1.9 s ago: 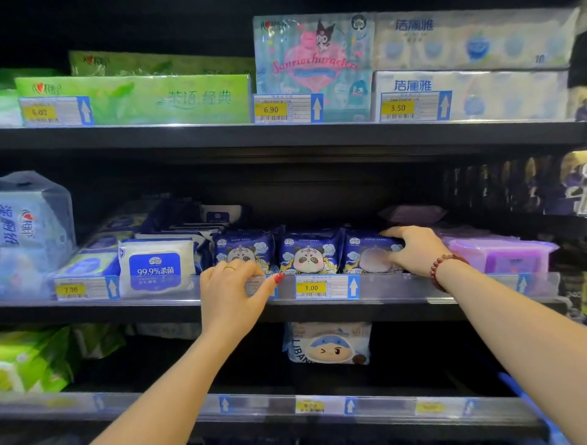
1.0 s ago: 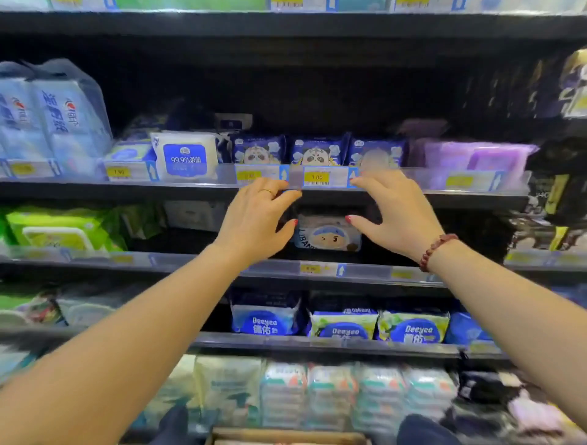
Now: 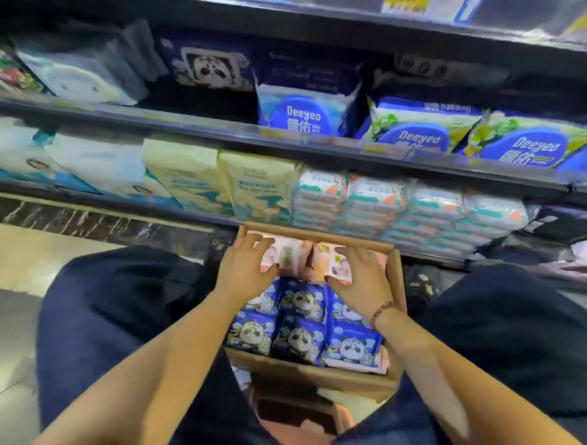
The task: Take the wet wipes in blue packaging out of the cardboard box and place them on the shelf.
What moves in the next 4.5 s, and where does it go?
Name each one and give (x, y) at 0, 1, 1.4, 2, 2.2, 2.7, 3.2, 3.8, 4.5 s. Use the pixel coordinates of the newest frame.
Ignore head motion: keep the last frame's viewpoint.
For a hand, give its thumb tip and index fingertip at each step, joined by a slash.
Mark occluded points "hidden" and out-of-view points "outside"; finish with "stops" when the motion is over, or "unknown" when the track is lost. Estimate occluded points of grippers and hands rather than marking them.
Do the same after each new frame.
blue panda wet wipes pack: (263, 297) (262, 295) (262, 296) (267, 292) (268, 293) (268, 277) (271, 151) hidden hidden
blue panda wet wipes pack: (304, 300) (300, 297) (299, 296) (306, 292) (307, 291) (315, 284) (382, 162) hidden hidden
left hand: (275, 269)/(270, 248) (265, 298)/(250, 275) (267, 300)/(250, 278) (277, 299)/(264, 275) (274, 301)/(266, 277) (273, 279)/(273, 257) (274, 163)/(271, 118) unknown
right hand: (329, 276)/(336, 250) (302, 308)/(312, 285) (299, 310)/(307, 283) (298, 304)/(299, 278) (300, 301)/(299, 279) (311, 295)/(306, 277) (381, 193)/(392, 156) unknown

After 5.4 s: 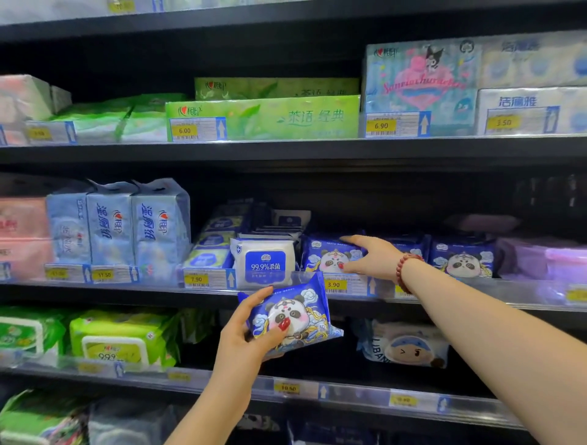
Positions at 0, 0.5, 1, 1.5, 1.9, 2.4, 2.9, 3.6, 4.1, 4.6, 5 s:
blue panda wet wipes pack: (289, 317) (332, 282) (418, 224) (403, 260) (401, 260) (417, 261) stops
left hand: (288, 326)/(276, 290) (331, 293)/(320, 254) (330, 275)/(321, 263) (334, 274)/(316, 273) (334, 276)/(317, 273) (362, 333)/(356, 290) outside outside outside outside outside
right hand: (340, 267)/(340, 236) (340, 292)/(340, 240) (423, 237)/(435, 206) (410, 271)/(404, 242) (408, 267)/(408, 240) (444, 313)/(449, 279) outside outside outside outside outside

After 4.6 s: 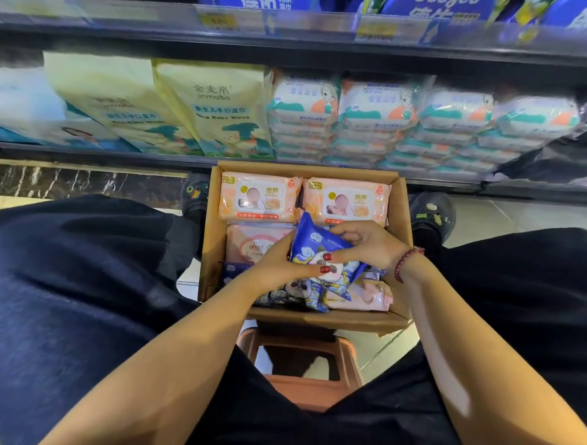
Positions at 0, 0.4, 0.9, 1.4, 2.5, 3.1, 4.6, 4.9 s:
blue panda wet wipes pack: (326, 259) (288, 239) (281, 246) (274, 233) hidden hidden hidden hidden
blue panda wet wipes pack: (374, 272) (355, 249) (345, 252) (347, 246) hidden hidden hidden hidden
left hand: (322, 271)/(321, 236) (290, 246)/(284, 230) (283, 250)/(274, 240) (278, 238)/(265, 224) unknown
right hand: (329, 261)/(324, 242) (363, 252)/(375, 239) (339, 261)/(356, 239) (346, 248)/(350, 229) unknown

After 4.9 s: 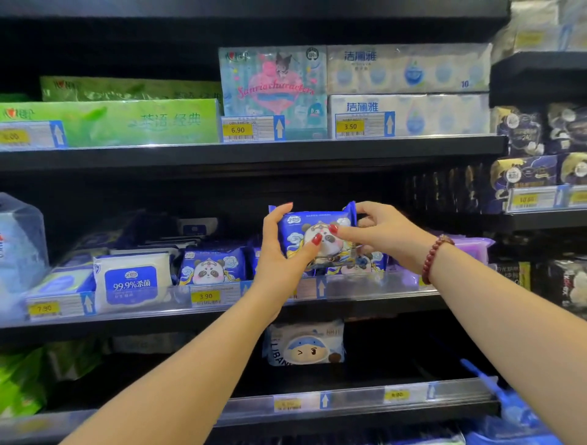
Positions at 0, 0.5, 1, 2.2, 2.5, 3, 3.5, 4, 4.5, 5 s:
blue panda wet wipes pack: (317, 237) (353, 233) (364, 258) (365, 263) stops
left hand: (317, 240)/(294, 205) (341, 231)/(341, 207) (349, 261)/(349, 231) (305, 327)/(304, 287) outside/(258, 436) outside outside outside outside outside
right hand: (328, 226)/(336, 223) (361, 234)/(375, 210) (375, 267)/(377, 238) (367, 324)/(371, 289) outside/(328, 432) outside outside outside outside outside

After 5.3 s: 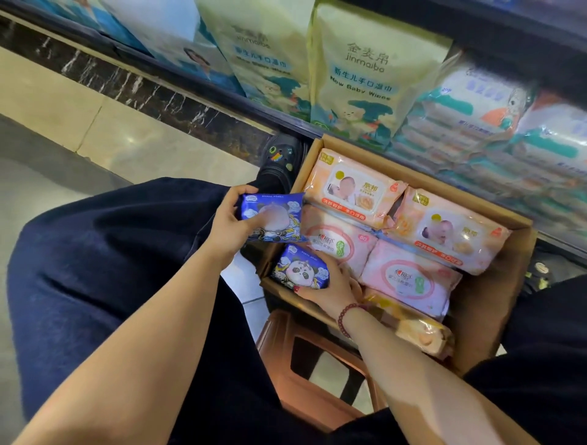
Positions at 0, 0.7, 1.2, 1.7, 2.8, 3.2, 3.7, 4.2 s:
blue panda wet wipes pack: (271, 217) (306, 197) hidden hidden hidden hidden hidden hidden
blue panda wet wipes pack: (301, 271) (394, 226) hidden hidden hidden hidden hidden hidden
left hand: (269, 214)/(257, 194) (299, 171)/(281, 137) unknown
right hand: (294, 291)/(312, 255) (382, 247)/(412, 213) unknown

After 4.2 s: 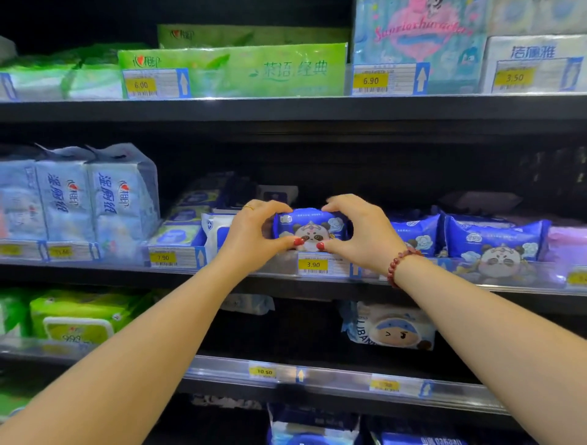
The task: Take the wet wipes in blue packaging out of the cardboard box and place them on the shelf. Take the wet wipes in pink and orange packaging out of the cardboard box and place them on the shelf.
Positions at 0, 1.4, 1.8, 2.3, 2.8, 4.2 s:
left hand: (296, 237)/(290, 208) outside outside outside outside outside
right hand: (318, 242)/(322, 212) outside outside outside outside outside

